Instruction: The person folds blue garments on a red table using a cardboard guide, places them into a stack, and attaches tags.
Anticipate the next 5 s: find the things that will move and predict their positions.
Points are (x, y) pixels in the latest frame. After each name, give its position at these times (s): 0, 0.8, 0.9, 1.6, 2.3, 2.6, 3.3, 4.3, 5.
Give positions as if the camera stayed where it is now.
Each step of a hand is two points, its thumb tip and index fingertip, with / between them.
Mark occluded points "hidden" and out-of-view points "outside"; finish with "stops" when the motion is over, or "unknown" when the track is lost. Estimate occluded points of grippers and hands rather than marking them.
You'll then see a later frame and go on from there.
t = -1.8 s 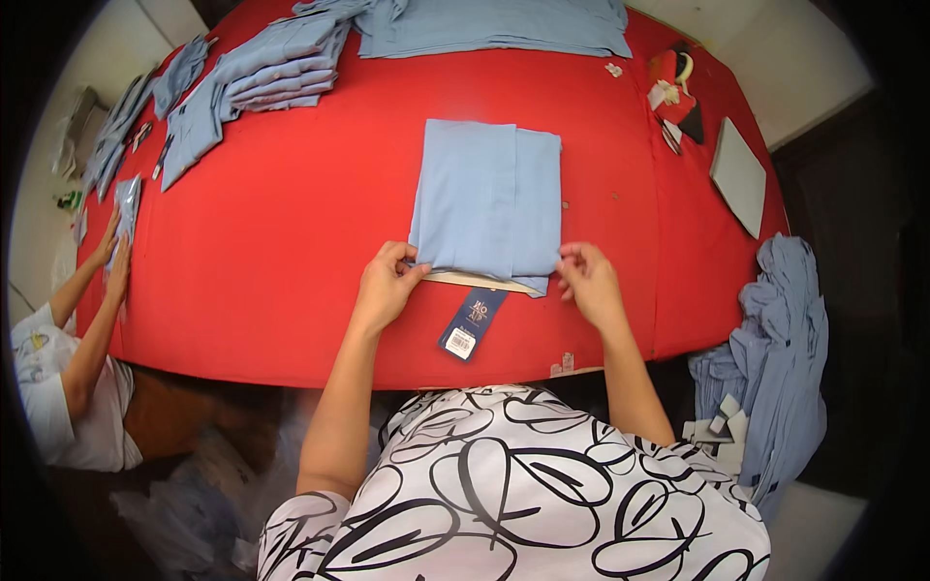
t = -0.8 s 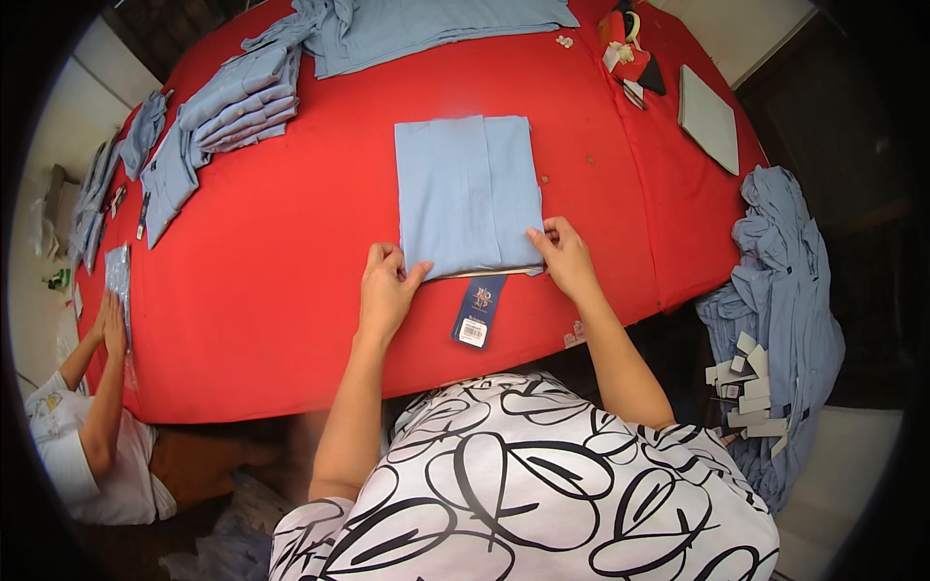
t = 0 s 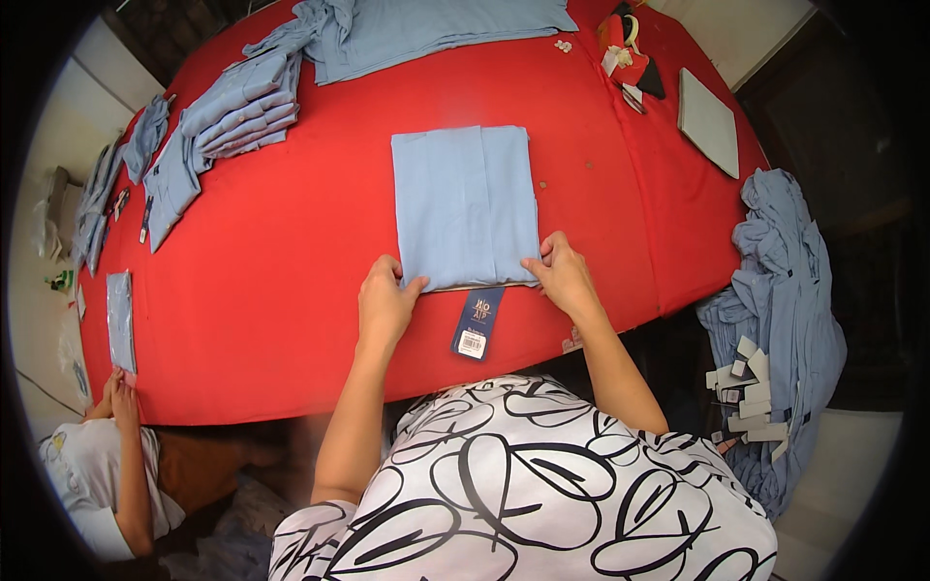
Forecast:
light blue shirt with hang tag: (465, 208) (502, 234) (501, 238) (501, 233) (498, 233) (494, 231) (267, 238) (235, 229) (234, 221)
light blue shirt with hang tag: (440, 26) (440, 26) (440, 26) (440, 26) (440, 26) (440, 26) (440, 26) (439, 17) (480, 229)
left hand: (422, 280)/(399, 273) (428, 163)/(424, 161) (430, 165)/(427, 162) (451, 165)/(437, 153) (533, 164)/(503, 136) (426, 197)/(391, 190) (223, 219)/(223, 191) (250, 242)/(234, 227) (238, 240)/(202, 223)
right hand: (528, 261)/(544, 247) (530, 151)/(532, 146) (531, 154)/(532, 148) (575, 208)/(578, 210) (573, 246)/(574, 233) (553, 199)/(546, 168) (305, 209)/(289, 180) (414, 54)/(415, 51) (591, 229)/(583, 224)

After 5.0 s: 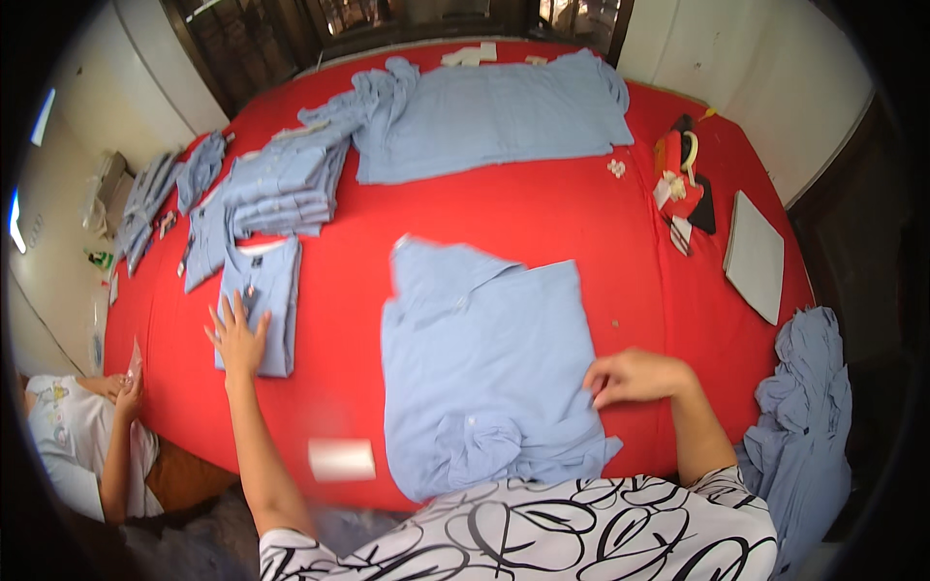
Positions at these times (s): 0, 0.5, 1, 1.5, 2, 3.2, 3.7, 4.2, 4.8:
light blue shirt with hang tag: (491, 370) (478, 394) (485, 402) (499, 415) (500, 415) (456, 454) (523, 347) (514, 369) (494, 380)
left hand: (264, 318)/(233, 292) (390, 361)/(375, 341) (386, 378)/(388, 385) (402, 412)/(412, 409) (405, 418)/(414, 410) (292, 374)/(290, 351) (347, 253)/(317, 216) (340, 461)/(340, 465) (314, 479)/(312, 470)
right hand: (596, 398)/(590, 389) (439, 372)/(439, 354) (408, 412)/(422, 379) (420, 419)/(419, 400) (436, 411)/(437, 408) (592, 524)/(581, 516) (684, 327)/(686, 316) (699, 420)/(707, 409) (704, 455)/(703, 447)

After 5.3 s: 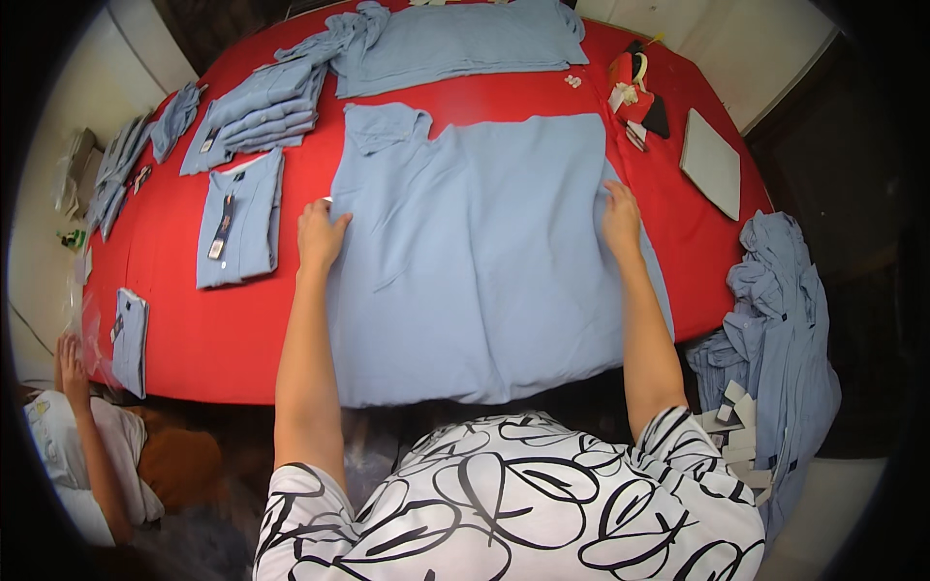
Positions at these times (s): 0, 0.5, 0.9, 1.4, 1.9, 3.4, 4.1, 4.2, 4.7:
light blue shirt with hang tag: (487, 261) (455, 254) (457, 242) (462, 253) (457, 263) (429, 234) stops
left hand: (343, 213)/(328, 207) (298, 188)/(289, 185) (298, 170)/(297, 170) (324, 271)/(299, 246) (294, 323)/(308, 316) (360, 211)/(340, 189) (346, 208)/(318, 193) stops
right hand: (608, 198)/(605, 182) (552, 144)/(567, 121) (565, 130)/(573, 110) (644, 286)/(661, 279) (661, 311)/(664, 302) (837, 448)/(819, 422) (554, 145)/(562, 134) (548, 148)/(556, 136) (600, 132)/(610, 122)

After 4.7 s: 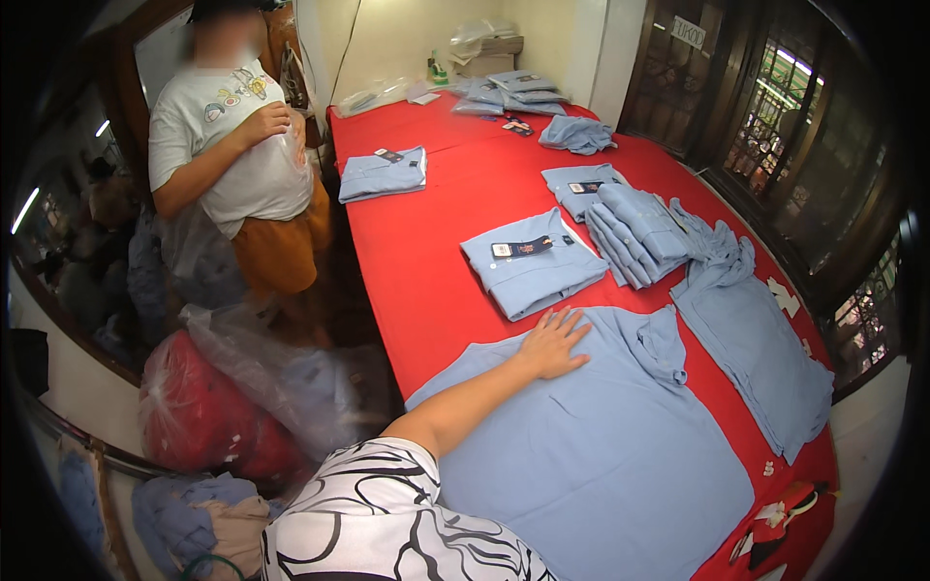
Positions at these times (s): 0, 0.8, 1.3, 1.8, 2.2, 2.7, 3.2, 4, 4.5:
light blue shirt with hang tag: (589, 443) (539, 537) (566, 489) (570, 485) (570, 485) (595, 478) (569, 481) (567, 463) (562, 449)
beige cardboard sheet: hidden (579, 439) (540, 396) (545, 396) (546, 395) (523, 461) stops
left hand: (587, 358)/(588, 325) (464, 364)/(459, 352) (460, 364)/(461, 349) (524, 390)/(531, 363) (543, 409)/(547, 369) (541, 411)/(547, 369) (531, 405)/(533, 360) (523, 392)/(530, 346) (531, 379)/(546, 340)
right hand: (733, 516)/(746, 517) (664, 444)/(667, 419) (599, 379)/(598, 364) (601, 386)/(599, 365) (590, 386)/(597, 370) (661, 359)/(674, 347) (553, 363)/(569, 339) (693, 502)/(702, 480) (694, 502)/(701, 494)

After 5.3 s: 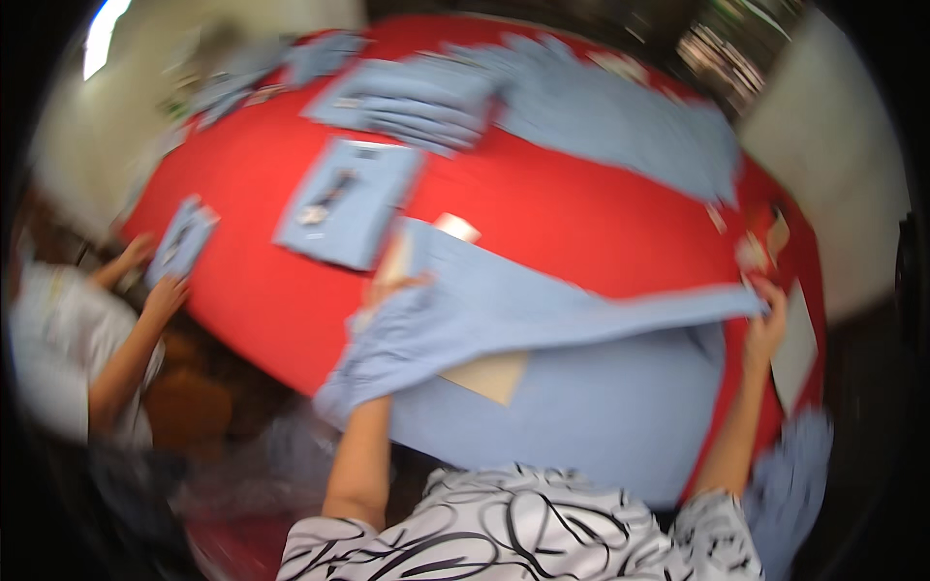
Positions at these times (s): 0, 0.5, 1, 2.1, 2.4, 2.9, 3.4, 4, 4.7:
light blue shirt with hang tag: (538, 356) (555, 378) (540, 373) (540, 373) (538, 371) (550, 367) (547, 360) (546, 362) (532, 336)
left hand: (423, 288)/(419, 292) (406, 285)/(400, 287) (422, 292)/(410, 269) (427, 326)/(421, 279) (425, 332)/(424, 283) (421, 330)/(419, 292) (422, 330)/(417, 293) (420, 327)/(412, 298) (406, 255)/(406, 273)
right hand: (753, 308)/(759, 288) (712, 363)/(718, 346) (639, 355)/(645, 334) (604, 414)/(608, 403) (565, 396)/(571, 382) (652, 403)/(667, 391) (688, 423)/(705, 425) (457, 449)/(468, 434) (546, 308)/(507, 291)

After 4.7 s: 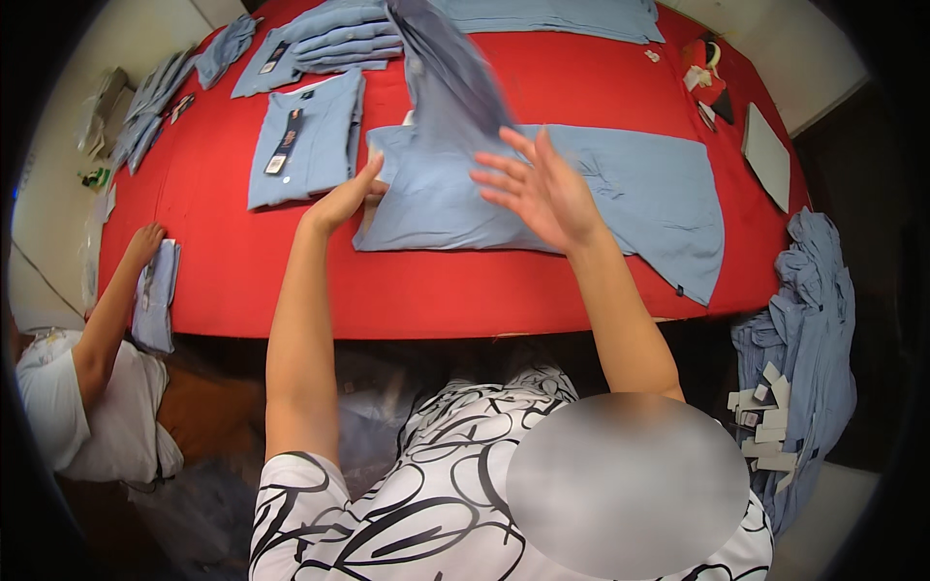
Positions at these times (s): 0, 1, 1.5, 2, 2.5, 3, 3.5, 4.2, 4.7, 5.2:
light blue shirt with hang tag: (530, 196) (565, 194) (557, 197) (531, 198) (536, 181) (544, 201) (541, 210) (520, 190) (510, 200) (509, 201)
left hand: (383, 163)/(386, 190) (374, 192)/(358, 192) (374, 196)/(359, 202) (383, 202)/(373, 197) (387, 197)/(377, 196) (379, 207)/(373, 193) (552, 198)/(546, 160) (575, 222)/(570, 185) (631, 219)/(631, 185) (652, 239)/(657, 197)
right hand: (541, 140)/(496, 147) (714, 169)/(717, 169) (693, 195)/(696, 180) (484, 67)/(458, 57) (571, 87)/(557, 65) (660, 212)/(645, 190) (701, 208)/(717, 204) (605, 207)/(607, 188) (644, 176)/(650, 176) (652, 171)/(646, 170)

